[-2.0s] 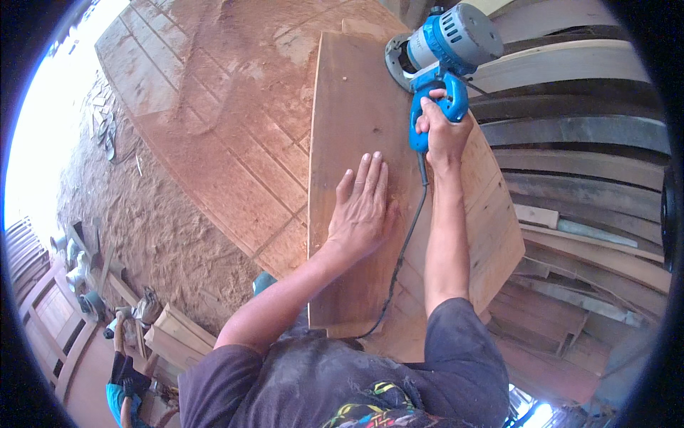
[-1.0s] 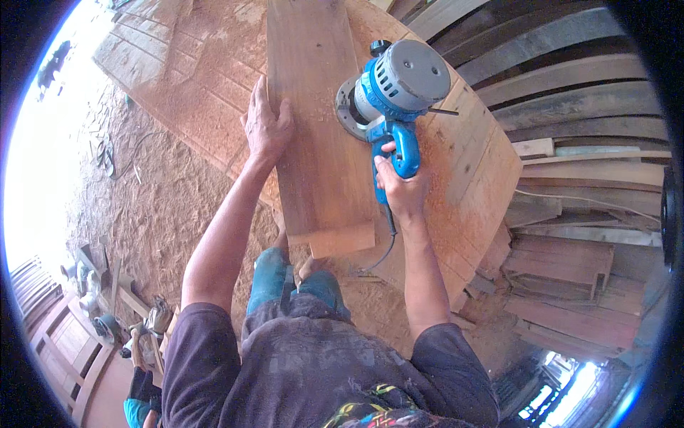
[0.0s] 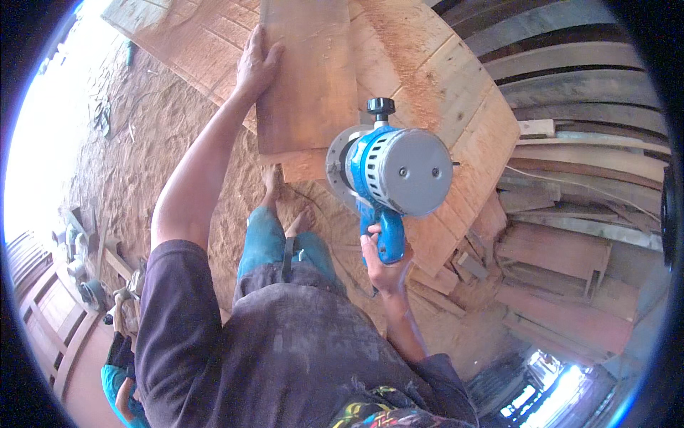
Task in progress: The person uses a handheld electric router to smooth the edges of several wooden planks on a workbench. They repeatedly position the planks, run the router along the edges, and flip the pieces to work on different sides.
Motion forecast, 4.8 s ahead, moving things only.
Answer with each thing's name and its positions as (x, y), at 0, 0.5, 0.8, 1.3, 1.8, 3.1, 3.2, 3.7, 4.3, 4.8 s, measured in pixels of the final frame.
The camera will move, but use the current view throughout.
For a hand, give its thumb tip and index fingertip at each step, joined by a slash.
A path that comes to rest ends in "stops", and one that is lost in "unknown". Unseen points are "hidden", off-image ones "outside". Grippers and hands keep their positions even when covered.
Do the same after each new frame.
blue and grey electric router: (389, 173) (388, 156) (388, 151) (388, 135) (385, 106) (371, 14) (369, 8) outside outside outside
wooden plank with tenon ends: (308, 64) (308, 71) (308, 73) (309, 75) (309, 68) (306, 48) (306, 46) (306, 38) (306, 38) (302, 50)
left hand: (280, 45)/(256, 27) (281, 47)/(257, 28) (280, 48)/(257, 29) (281, 51)/(257, 32) (283, 54)/(257, 35) (285, 65)/(264, 41) (286, 66)/(264, 41) (287, 67)/(265, 40) (287, 70)/(265, 43) (366, 148)/(347, 110)
right hand: (366, 237)/(371, 232) (367, 224)/(374, 215) (367, 219)/(373, 209) (368, 202)/(373, 193) (368, 172)/(374, 163) (362, 68)/(367, 59) (361, 60)/(366, 51) (356, 27)/(360, 19) (352, 7)/(356, 1) (350, 3)/outside

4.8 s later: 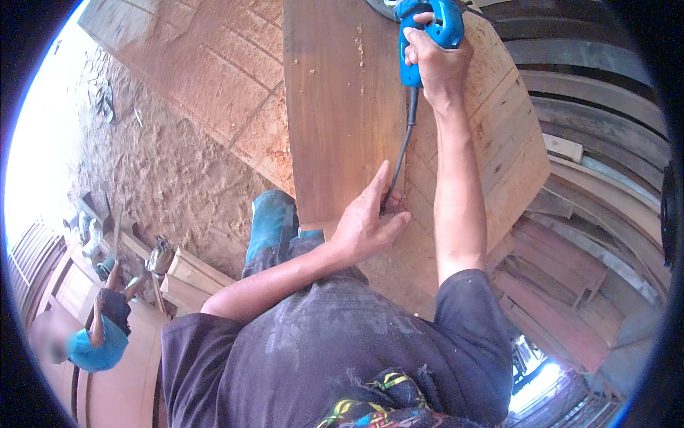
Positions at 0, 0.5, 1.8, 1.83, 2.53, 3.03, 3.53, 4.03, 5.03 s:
blue and grey electric router: (427, 15) outside outside outside outside outside (477, 13) (494, 147) (473, 198)
wooden plank with tenon ends: (344, 96) (344, 96) (346, 52) (346, 51) (341, 39) (338, 37) (355, 54) (323, 85) (338, 112)
left hand: (401, 216)/(386, 167) (305, 224)/(301, 207) (337, 63)/(299, 24) unknown
right hand: (409, 29)/(415, 22) (417, 31)/(422, 22) (411, 0)/outside outside outside outside (483, 48)/(484, 41) (504, 181)/(503, 171) (467, 236)/(472, 225)

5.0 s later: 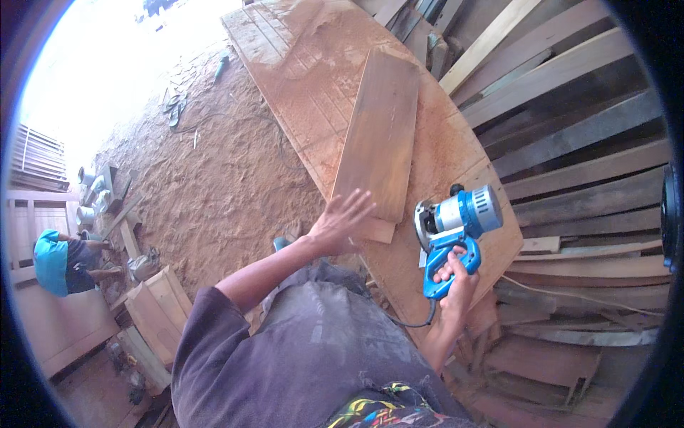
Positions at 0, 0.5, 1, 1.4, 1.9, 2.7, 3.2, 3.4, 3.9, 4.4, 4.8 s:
wooden plank with tenon ends: (379, 144) (365, 127) (339, 124) stops
left hand: (357, 245)/(366, 200) (313, 209)/(331, 180) (288, 225)/(273, 198) (277, 341)/(273, 344) (283, 323)/(280, 322) (270, 325)/(269, 325) (258, 314)/(256, 313) (257, 312)/(255, 312) (251, 302)/(251, 300) (218, 185)/(207, 167) (205, 40)/(190, 13)
right hand: (453, 252)/(456, 248) (457, 257)/(461, 253) (464, 250)/(465, 247) (457, 246)/(459, 241) (463, 236)/(462, 235) (459, 220)/(458, 221) (458, 220)/(456, 222) (459, 217)/(457, 220) (463, 228)/(459, 231) (454, 238)/(456, 239) (453, 239)/(456, 239)

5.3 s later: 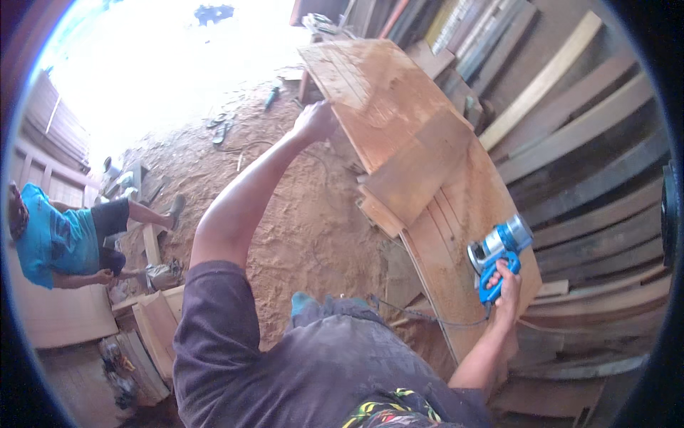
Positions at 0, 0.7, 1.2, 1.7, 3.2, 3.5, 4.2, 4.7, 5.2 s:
blue and grey electric router: (499, 248) (497, 240) (498, 240) (499, 238) (497, 252) (496, 250) (500, 247) (501, 237) (514, 154)
wooden plank with tenon ends: (418, 169) (418, 161) (443, 156) (439, 148) (406, 125) (406, 147) (431, 181) (436, 170) (436, 170)
left hand: (332, 121)/(331, 105) (384, 225)/(397, 200) (396, 218)/(401, 185) (387, 214)/(386, 181) (359, 112)/(366, 94) (380, 102)/(399, 110) (448, 170)/(455, 179) (434, 203)/(439, 199) (411, 233)/(414, 231)
right hand: (498, 260)/(498, 261) (489, 262)/(491, 262) (488, 261)/(490, 260) (490, 263)/(491, 261) (491, 273)/(491, 273) (489, 272)/(490, 273) (490, 270)/(492, 271) (498, 262)/(498, 263) (511, 174)/(513, 175)

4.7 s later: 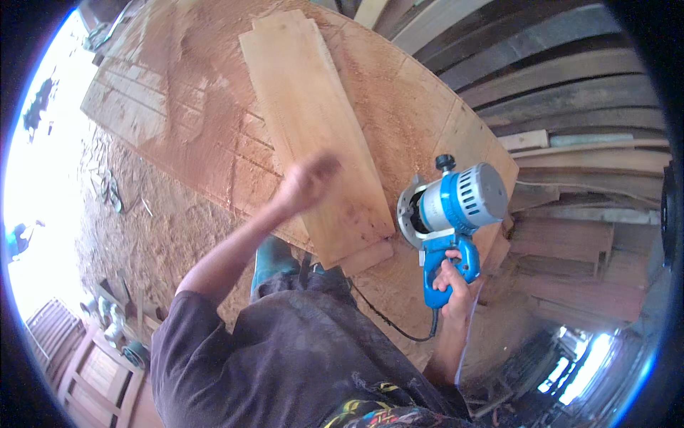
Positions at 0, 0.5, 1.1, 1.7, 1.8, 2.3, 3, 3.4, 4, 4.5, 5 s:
blue and grey electric router: (449, 209) (441, 68) (352, 4) outside outside (328, 5) (362, 62) (390, 129) (415, 228) (416, 229) (415, 220)
wooden plank with tenon ends: (317, 139) (317, 139) (314, 116) (311, 109) (311, 110) (312, 115) (318, 134) (322, 154) (327, 165) stops
left hand: (336, 183)/(341, 165) (323, 256)/(327, 241) (305, 127)/(264, 94) (304, 129)/(265, 94) (304, 128)/(265, 93) (305, 125)/(264, 93) (309, 138)/(265, 106) (320, 185)/(281, 155) (331, 237)/(299, 212) (326, 212)/(290, 190) (328, 214)/(292, 191)
right hand: (448, 260)/(450, 252) (444, 115)/(448, 111) (355, 29)/(360, 31) (331, 24)/(333, 24) (329, 26)/(331, 25) (334, 39)/(336, 38) (364, 113)/(367, 110) (388, 188)/(391, 186) (410, 280)/(413, 276) (411, 279)/(415, 275) (410, 271)/(414, 267)

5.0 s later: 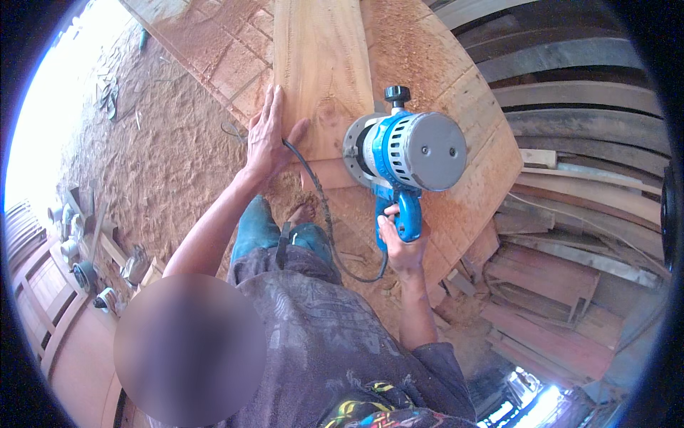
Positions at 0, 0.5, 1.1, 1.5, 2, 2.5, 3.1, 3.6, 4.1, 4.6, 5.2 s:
blue and grey electric router: (402, 155) (402, 136) (398, 98) (394, 65) (386, 13) outside outside outside outside outside (432, 21)
wooden plank with tenon ends: (323, 75) (321, 71) (319, 56) (318, 49) (317, 38) (318, 33) (317, 30) (317, 28) (319, 26) (318, 25) (320, 39)
left hand: (305, 122)/(275, 88) (303, 126)/(274, 89) (307, 48)/(272, 22) (307, 54)/(283, 30) (310, 60)/(286, 32) (310, 69)/(288, 34) (312, 74)/(288, 37) (313, 72)/(289, 37) (317, 71)/(292, 36) (316, 70)/(292, 34) (270, 108)/(273, 86)
right hand: (383, 218)/(388, 212) (383, 200)/(389, 194) (381, 162)/(387, 156) (380, 125)/(386, 118) (374, 63)/(380, 57) (369, 19)/(373, 15) outside outside outside outside (467, 22)/(450, 29)

